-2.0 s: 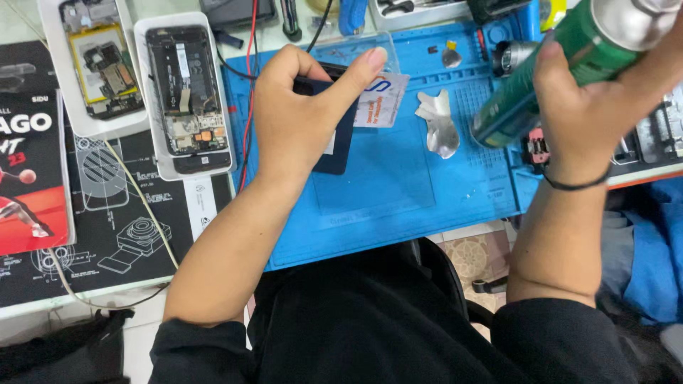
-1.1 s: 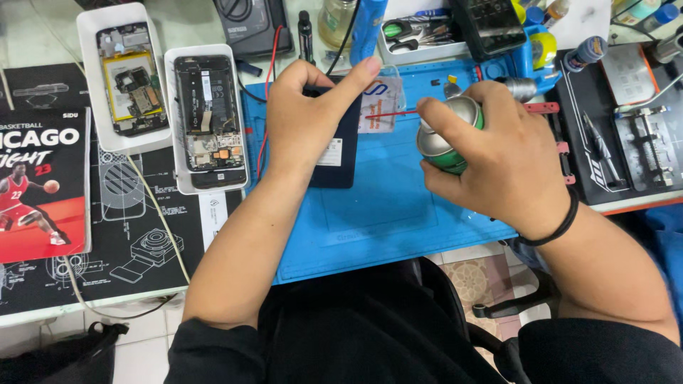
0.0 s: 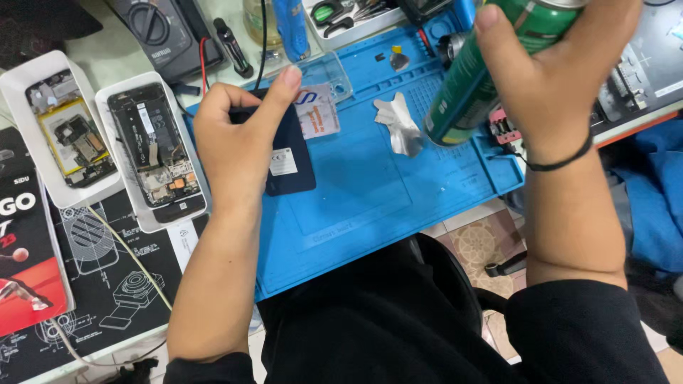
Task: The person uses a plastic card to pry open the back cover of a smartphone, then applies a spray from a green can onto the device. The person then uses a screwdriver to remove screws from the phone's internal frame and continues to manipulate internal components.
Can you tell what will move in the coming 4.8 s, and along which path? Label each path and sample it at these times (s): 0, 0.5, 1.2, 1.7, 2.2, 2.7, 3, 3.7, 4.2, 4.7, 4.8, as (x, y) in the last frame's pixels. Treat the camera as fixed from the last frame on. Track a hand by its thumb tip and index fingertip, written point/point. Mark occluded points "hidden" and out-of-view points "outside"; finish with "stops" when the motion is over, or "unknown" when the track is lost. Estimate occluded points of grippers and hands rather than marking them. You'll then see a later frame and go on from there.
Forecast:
black smartphone body: (261, 112) (261, 117) (280, 122) (288, 122) (290, 132) (295, 136) (292, 135) (294, 140) (292, 132) (297, 138) (297, 138)
dark blue phone back cover: (282, 147) (280, 155) (297, 152) (300, 161) (292, 164) (295, 175) (293, 175) (304, 171) (298, 167) (304, 176) (304, 174)
white plastic pry card: (316, 111) (316, 118) (337, 127) (340, 131) (339, 143) (348, 146) (348, 146) (345, 159) (349, 149) (347, 159) (348, 159)
green spray can: (486, 62) (456, 52) stops
left hand: (290, 81)/(261, 118) (298, 86)/(263, 124) (297, 99)/(275, 129) (299, 128)/(283, 119) (311, 158)/(291, 112) (323, 186)/(298, 115) (320, 188)/(295, 111) (299, 170)/(303, 163) (314, 184)/(307, 160) (312, 182)/(308, 170) (313, 183)/(308, 169)
right hand: (483, 40)/outside (447, 78)/outside (324, 143)/(320, 131) (328, 145)/(323, 137) (331, 155)/(327, 144) (337, 159)/(332, 149) (338, 158)/(335, 150) (336, 168)/(335, 155) stops

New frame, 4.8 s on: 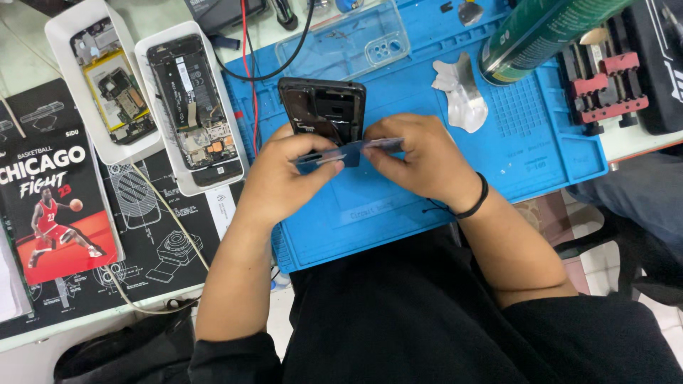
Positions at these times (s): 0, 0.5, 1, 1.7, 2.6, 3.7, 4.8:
black smartphone body: (326, 114) (321, 98) (297, 110) (295, 109) (291, 106) (332, 100) (328, 120)
dark blue phone back cover: (331, 157) (325, 114) (300, 112) (303, 110) (296, 109) (339, 139) (339, 166)
white plastic pry card: (382, 144) (379, 107) (360, 96) (367, 91) (362, 88) (395, 121) (386, 145)
green spray can: (542, 34) (542, 34) (542, 34) (491, 140) (504, 112) outside outside
left hand: (340, 167)/(336, 151) (340, 145)/(323, 113) (323, 142)/(302, 106) (320, 143)/(298, 111) (319, 141)/(295, 109) (344, 162)/(332, 139) (344, 174)/(330, 171)
right hand: (366, 153)/(369, 141) (364, 143)/(359, 106) (552, 60)/(610, 33) (488, 140)/(481, 50) (493, 113)/(508, 31) (370, 150)/(367, 137) (367, 162)/(367, 150)

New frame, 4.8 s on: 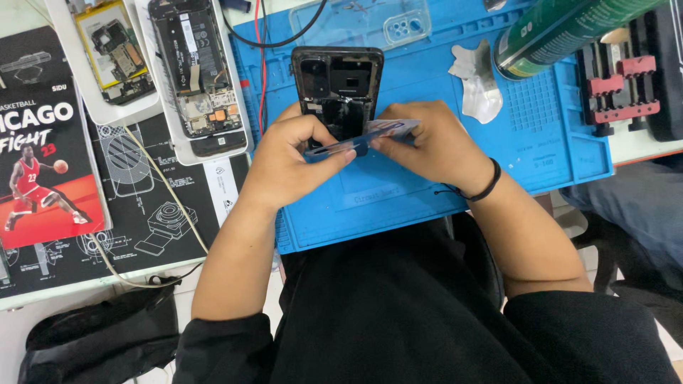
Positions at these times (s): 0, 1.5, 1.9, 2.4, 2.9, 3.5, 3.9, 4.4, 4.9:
black smartphone body: (337, 96) (320, 85) (212, 56) (202, 61) (225, 70) (234, 69) (231, 79) (234, 81) (283, 86)
dark blue phone back cover: (344, 147) (363, 126) (382, 103) (334, 39) (335, 30) (323, 17) stops
white plastic pry card: (392, 129) (446, 77) (446, 99) (446, 99) (441, 94) (434, 87) (446, 25) outside outside
left hand: (350, 156)/(335, 151) (354, 158)/(326, 145) (265, 96)/(249, 121) (261, 99)/(245, 126) (274, 104)/(256, 127) (273, 110)/(259, 132) (275, 115)/(261, 135) (276, 119)/(261, 141) (314, 135)/(287, 129)
right hand: (374, 145)/(376, 132) (401, 132)/(412, 114) (441, 31)/(457, 26) outside (349, 77)/(336, 33) (431, 104)/(447, 74) (472, 36)/(478, 24) outside outside

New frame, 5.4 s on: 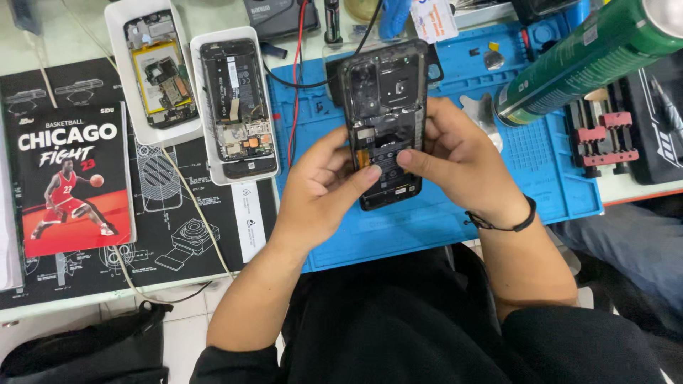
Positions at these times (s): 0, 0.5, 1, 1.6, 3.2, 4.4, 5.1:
black smartphone body: (386, 125) (408, 142) (417, 159) (412, 157) (372, 181) stops
green spray can: (582, 59) (582, 59) (582, 59) (582, 59) (582, 59) (582, 59) (547, 82)
left hand: (374, 173)/(365, 118) (390, 202)/(384, 142) (394, 221)/(390, 160) (395, 219)/(387, 152) (351, 226)/(330, 193) (356, 224)/(335, 191) (352, 229)/(331, 197)
right hand: (402, 158)/(396, 108) (422, 152)/(421, 124) (429, 171)/(430, 136) (432, 165)/(430, 128) (454, 2)/(460, 14) (374, 120)/(358, 44) (554, 99)/(602, 67)

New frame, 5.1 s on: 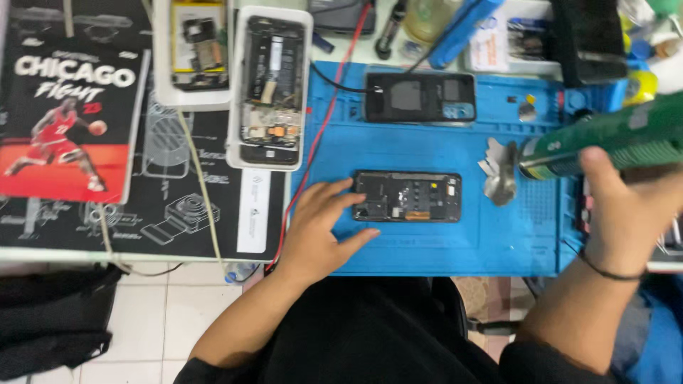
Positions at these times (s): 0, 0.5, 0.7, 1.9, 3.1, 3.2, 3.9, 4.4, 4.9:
green spray can: (608, 141) outside outside (109, 212) (119, 210) (118, 214) (122, 214) (127, 224) (128, 211)
black plastic tray: (589, 41) (589, 41) (589, 41) hidden (602, 27) (580, 22) (606, 8) (603, 33) (600, 60)
left hand: (371, 234)/(358, 197) (371, 229)/(356, 195) (385, 237)/(365, 183) (140, 210)/(121, 204) (149, 203)/(126, 196) (149, 202)/(124, 195) (140, 181)/(107, 173) (144, 178)/(104, 171) (160, 187)/(111, 182)
right hand: (593, 155)/(642, 137) outside (616, 190)/outside (534, 20)/outside (565, 23)/outside (558, 42)/outside (576, 52)/outside (545, 62)/outside unknown

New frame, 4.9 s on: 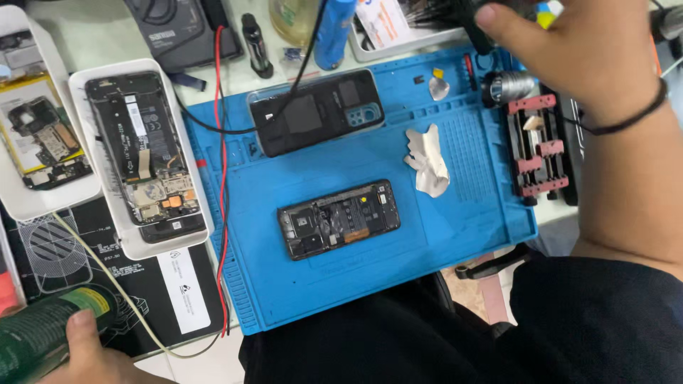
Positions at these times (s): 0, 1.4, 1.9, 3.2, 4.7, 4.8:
green spray can: (48, 329) (24, 333) stops
slim metal hand tool: hidden (475, 166) (355, 190) hidden (359, 181) (357, 182)
left hand: (80, 288)/(16, 305) (266, 333)/(219, 293) (321, 254)/(256, 185) (319, 253)/(260, 187) (311, 214)/(254, 167) (311, 209)/(257, 162)

